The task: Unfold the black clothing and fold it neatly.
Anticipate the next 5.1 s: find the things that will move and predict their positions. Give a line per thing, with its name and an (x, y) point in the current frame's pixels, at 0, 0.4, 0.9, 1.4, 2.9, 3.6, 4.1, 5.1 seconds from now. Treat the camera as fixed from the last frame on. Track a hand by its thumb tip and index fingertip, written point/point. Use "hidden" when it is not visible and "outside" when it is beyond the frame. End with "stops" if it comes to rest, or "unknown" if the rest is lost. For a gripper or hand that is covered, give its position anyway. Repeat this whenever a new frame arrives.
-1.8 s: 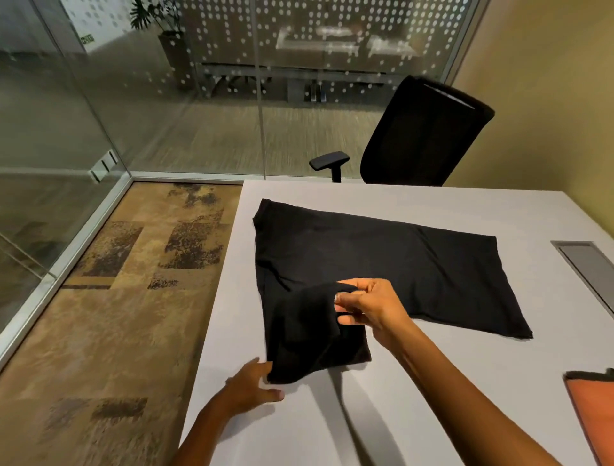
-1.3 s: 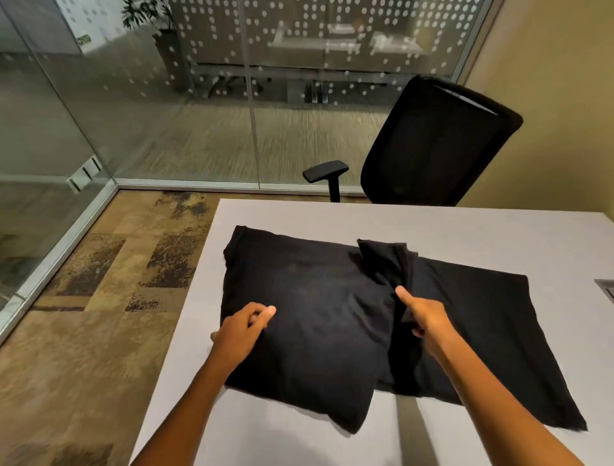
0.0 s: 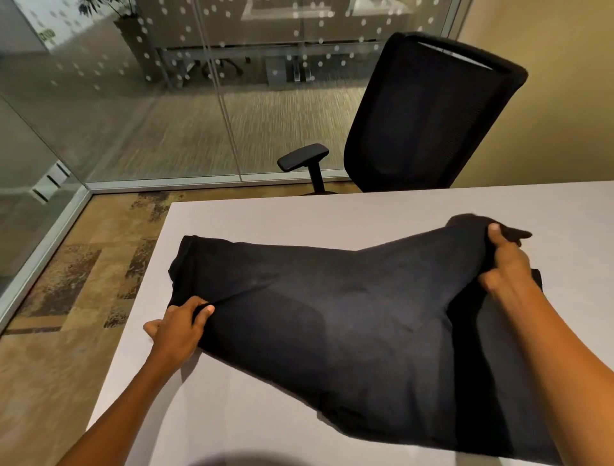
black clothing: (374, 336) (373, 336) (375, 333) (367, 333) (371, 332) (389, 352) (428, 367) (447, 370)
left hand: (207, 304)/(206, 308) (210, 303)/(202, 298) (237, 317)/(228, 288) (228, 303)/(222, 281) (255, 332)/(223, 313) (248, 290)/(222, 267) (372, 432)/(383, 355) (431, 443)/(407, 396)
right hand: (486, 223)/(485, 229) (473, 222)/(472, 218) (328, 271)/(317, 247) (266, 333)/(268, 298) (330, 364)/(347, 332) (320, 363)/(329, 342) (422, 329)/(414, 321) (553, 384)/(568, 361)

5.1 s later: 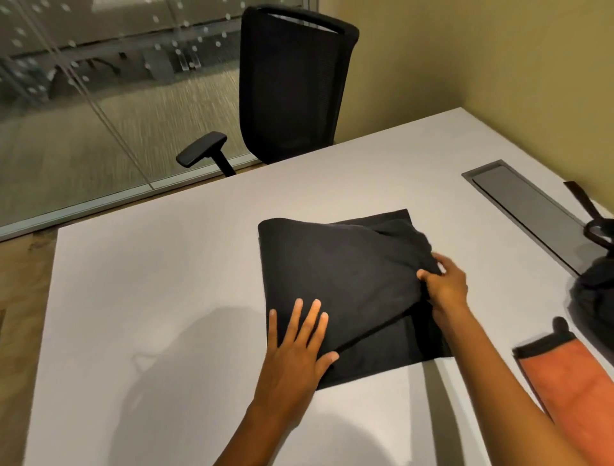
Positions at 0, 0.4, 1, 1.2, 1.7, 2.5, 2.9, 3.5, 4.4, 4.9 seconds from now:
black clothing: (350, 293) (356, 298) (353, 296) (355, 296) (355, 297) (349, 312) (349, 312) (349, 312) (350, 322) (361, 320)
left hand: (334, 348)/(318, 323) (328, 300)/(321, 284) (329, 261)/(307, 245) (325, 265)/(294, 231) (315, 263)/(292, 236) (328, 342)/(304, 304) (310, 368)/(287, 328) (303, 382)/(284, 340) (338, 308)/(324, 304) (407, 349)/(379, 309)
right hand: (416, 274)/(425, 254) (375, 270)/(398, 239) (398, 220)/(399, 214) (419, 211)/(423, 215) (330, 260)/(337, 233) (336, 299)/(351, 262) (325, 325)/(342, 284) (300, 345)/(315, 301) (344, 277)/(312, 291) (374, 275)/(375, 277)

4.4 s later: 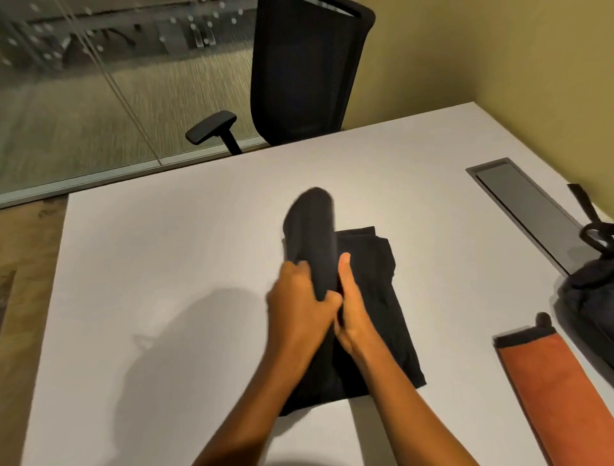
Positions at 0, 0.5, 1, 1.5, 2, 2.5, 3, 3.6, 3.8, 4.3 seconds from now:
black clothing: (341, 303) (353, 303) (353, 301) (359, 302) stops
folded orange towel: (558, 399) (558, 399) (558, 399) (558, 399) (558, 399) (558, 399) (558, 399) (558, 399) (565, 394) (527, 359)
left hand: (328, 284)/(316, 281) (391, 330)/(369, 292) (394, 352)/(354, 295) (396, 369)/(353, 303) (389, 362)/(348, 298) (379, 368)/(342, 319) (344, 402)/(340, 347) outside/(351, 368) outside/(351, 368) (433, 445)/(369, 355)
right hand: (336, 257)/(306, 269) (367, 260)/(368, 262) (346, 291)/(360, 254) (339, 264)/(357, 226) (346, 280)/(362, 245) (362, 321)/(382, 284) (375, 365)/(396, 322) (497, 404)/(525, 373) (520, 414)/(535, 374) (496, 382)/(512, 339)

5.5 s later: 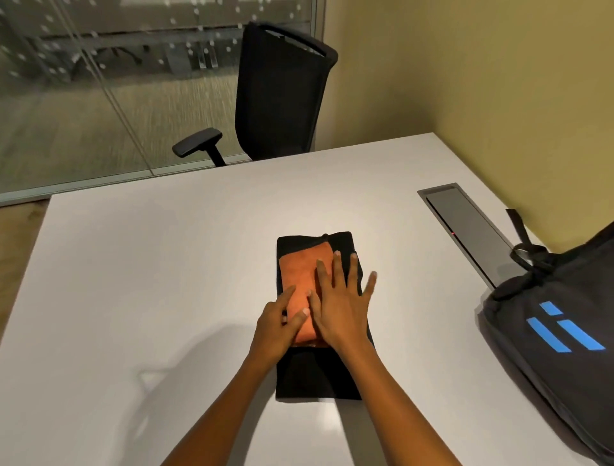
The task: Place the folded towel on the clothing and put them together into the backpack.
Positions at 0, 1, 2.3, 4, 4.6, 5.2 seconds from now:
black clothing: (321, 317) (320, 350) (331, 326) (425, 385) (405, 371) (417, 375)
folded orange towel: (307, 293) (308, 329) (342, 273) (375, 348) (378, 347) (398, 379)
left hand: (306, 305)/(293, 283) (315, 350)/(274, 320) (321, 307)/(322, 279) (414, 398)/(411, 356) (417, 370)/(387, 351) (438, 395)/(435, 362)
right hand: (312, 287)/(321, 267) (312, 346)/(331, 305) outside/(319, 318) (530, 347)/(460, 342) (475, 391)/(484, 373) (438, 393)/(462, 351)

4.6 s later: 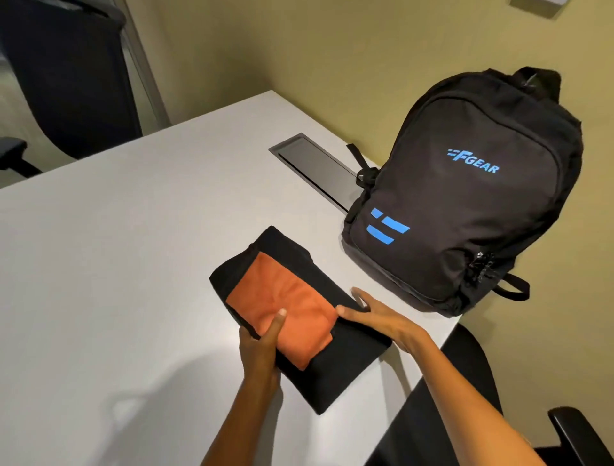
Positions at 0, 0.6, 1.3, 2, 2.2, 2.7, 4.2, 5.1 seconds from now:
black clothing: (307, 317) (254, 344) stops
folded orange towel: (282, 307) (309, 326) stops
black backpack with blue logo: (462, 192) (462, 192) (462, 192) (449, 208) (441, 207) (442, 212) outside outside
left hand: (287, 311)/(264, 308) (308, 324)/(300, 297) (327, 363)/(322, 274) (492, 215)/(421, 166) (471, 211)/(406, 173) (472, 207)/(407, 169) outside outside
right hand: (335, 306)/(349, 288) (299, 322)/(319, 278) (343, 358)/(373, 296) (504, 135)/(537, 100) (490, 131)/(545, 106) (484, 138)/(505, 136) unknown

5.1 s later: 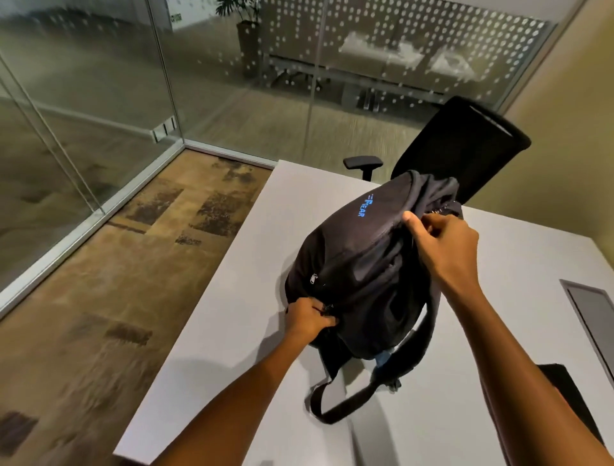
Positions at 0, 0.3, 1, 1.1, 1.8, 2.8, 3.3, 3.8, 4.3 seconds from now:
black backpack with blue logo: (369, 264) (373, 268) (379, 269) (379, 270) (387, 262) (398, 270) (388, 268) (387, 276) (379, 279)
left hand: (338, 321)/(326, 312) (329, 323)/(326, 315) (335, 317)/(327, 299) (335, 313)/(329, 304) (373, 265)/(373, 263) (408, 259)/(399, 251) (345, 242)/(342, 231) (453, 233)/(425, 199) (426, 229)/(422, 222)
right hand: (407, 208)/(407, 231) (412, 221)/(414, 224) (400, 250)/(415, 223) (400, 250)/(415, 224) (388, 275)/(402, 229) (418, 226)/(411, 219) (466, 188)/(463, 184) (452, 190)/(447, 188) (457, 206)/(450, 212)

